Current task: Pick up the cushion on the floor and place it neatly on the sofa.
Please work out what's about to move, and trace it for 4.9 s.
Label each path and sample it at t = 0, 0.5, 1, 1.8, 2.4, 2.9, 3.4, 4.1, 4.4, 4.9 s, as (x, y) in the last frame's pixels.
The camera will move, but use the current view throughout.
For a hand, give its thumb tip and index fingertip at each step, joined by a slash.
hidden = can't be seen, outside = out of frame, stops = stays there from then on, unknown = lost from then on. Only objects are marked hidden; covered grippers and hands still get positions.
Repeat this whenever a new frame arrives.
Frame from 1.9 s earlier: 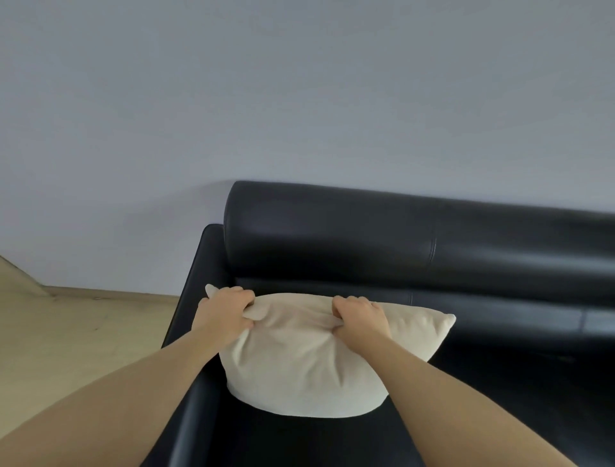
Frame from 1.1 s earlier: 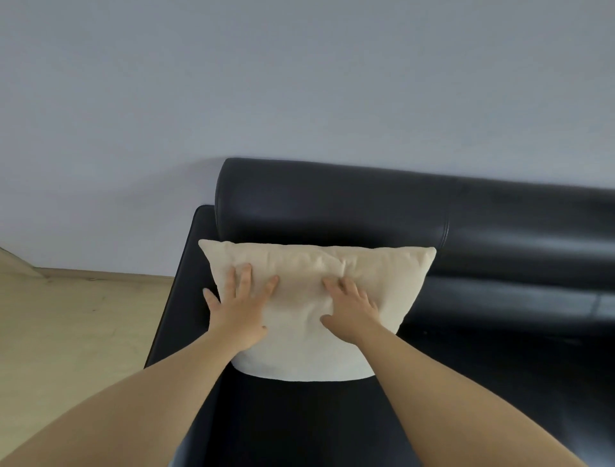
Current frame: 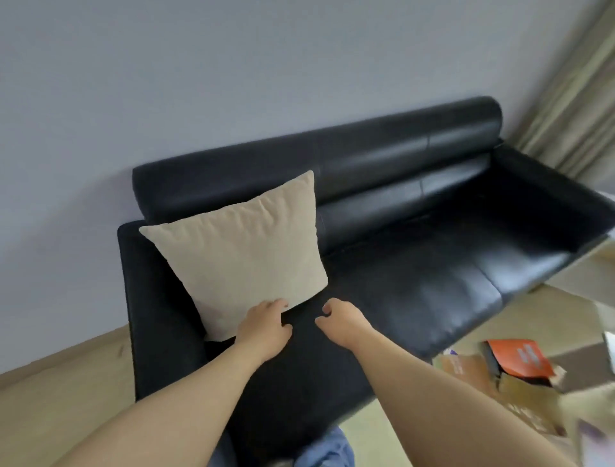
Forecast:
left hand: (290, 319)/(287, 296) outside outside outside outside outside outside outside unknown
right hand: (320, 317)/(324, 309) outside unknown

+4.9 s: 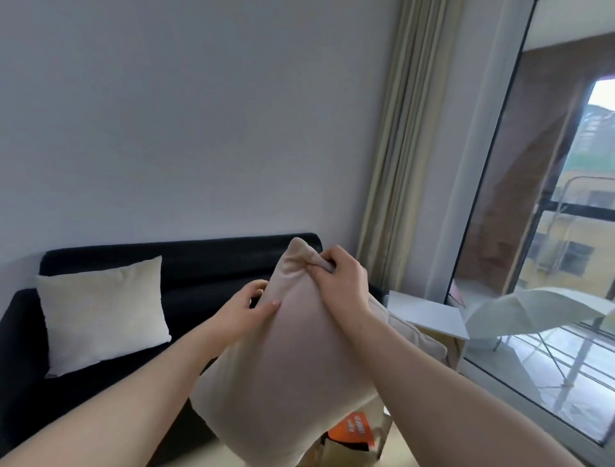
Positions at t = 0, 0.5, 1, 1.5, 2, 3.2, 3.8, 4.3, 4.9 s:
rectangular beige cushion: (298, 361) (226, 278) (188, 281) (189, 260) (200, 273) (212, 287) (208, 291) (206, 290) (201, 287)
left hand: (282, 296)/(275, 278) (172, 258)/(161, 231) (154, 236)/(152, 244) (196, 232)/(194, 238) (209, 249)/(206, 252) (201, 296)/(199, 284) (201, 305)/(196, 292) (194, 305)/(193, 295) (211, 308)/(211, 308)
right hand: (312, 263)/(317, 269) (241, 184)/(245, 185) (225, 199)/(227, 202) (208, 240)/(214, 224) (220, 249)/(220, 250) (226, 280)/(221, 280) (219, 302)/(223, 305) (220, 298)/(221, 303) (228, 311)/(227, 313)

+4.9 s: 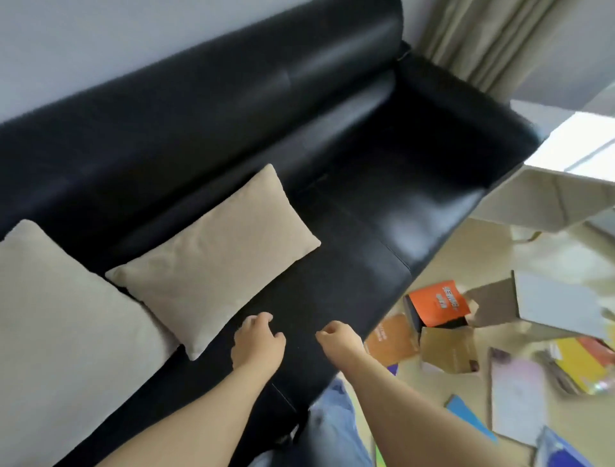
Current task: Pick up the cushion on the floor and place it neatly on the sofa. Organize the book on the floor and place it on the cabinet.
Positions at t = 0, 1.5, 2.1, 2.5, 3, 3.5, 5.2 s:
left hand: (275, 328)/(269, 312) outside outside outside outside outside outside
right hand: (319, 333)/(319, 337) outside outside outside outside outside outside

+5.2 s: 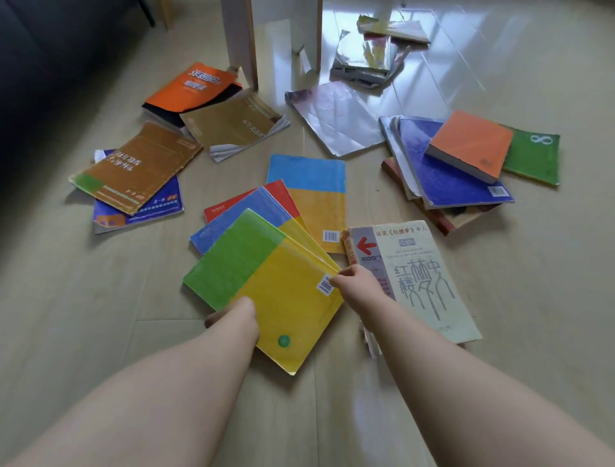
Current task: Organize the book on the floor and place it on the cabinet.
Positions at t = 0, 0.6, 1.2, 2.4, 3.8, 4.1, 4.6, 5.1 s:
thick red and cream book: (413, 284) (413, 284) (413, 284) (413, 284) (413, 284) (413, 284) (373, 349) (353, 361)
bunch of workbooks with green and yellow top cover: (264, 284) (271, 256) (276, 242) (400, 257) (387, 276) (387, 276) (440, 236) (416, 245)
blue and yellow workbook: (309, 197) (309, 197) (309, 197) (309, 197) (394, 146) (385, 256) (376, 270) (350, 280)
left hand: (250, 305)/(234, 310) (254, 269)/(215, 277) (254, 230)/(238, 238) (268, 253)/(250, 251) (333, 92)/(326, 81) (329, 282)/(327, 278) (374, 267)/(324, 265) (329, 278)/(306, 278)
right hand: (328, 276)/(333, 271) (294, 269)/(323, 249) (301, 229)/(324, 237) (352, 253)/(363, 240) (394, 167)/(356, 178) (415, 246)/(430, 244) (405, 268)/(430, 291) (378, 277)/(374, 288)

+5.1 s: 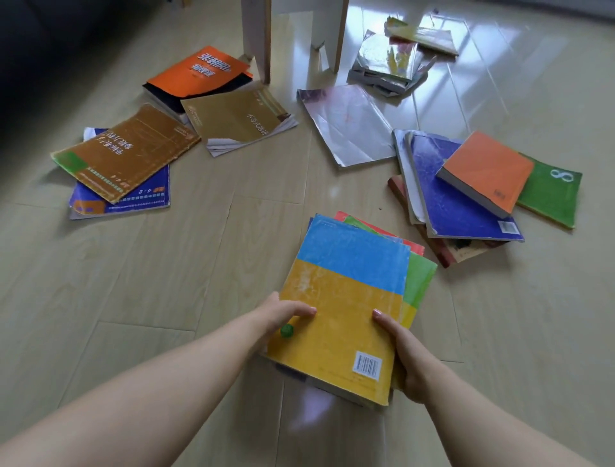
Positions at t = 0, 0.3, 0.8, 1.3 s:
thick red and cream book: (332, 390) (325, 384) (282, 386) hidden
bunch of workbooks with green and yellow top cover: (416, 284) (411, 288) (352, 264) (278, 167)
blue and yellow workbook: (341, 303) (336, 302) (287, 296) (61, 321)
left hand: (316, 305)/(293, 297) (306, 299)/(300, 307) (251, 307)/(256, 314) outside
right hand: (369, 311)/(364, 321) (366, 308)/(358, 320) (317, 296)/(318, 307) (210, 303)/(246, 342)

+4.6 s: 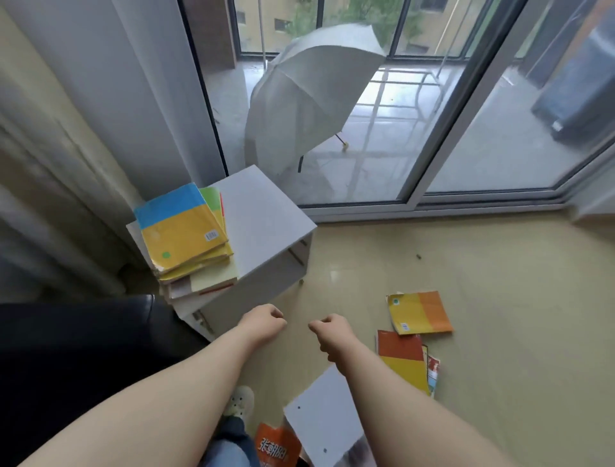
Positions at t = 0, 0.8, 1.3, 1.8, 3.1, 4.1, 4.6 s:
left hand: (284, 323)/(287, 320) outside outside outside outside outside outside
right hand: (316, 330)/(321, 334) outside outside outside outside outside outside

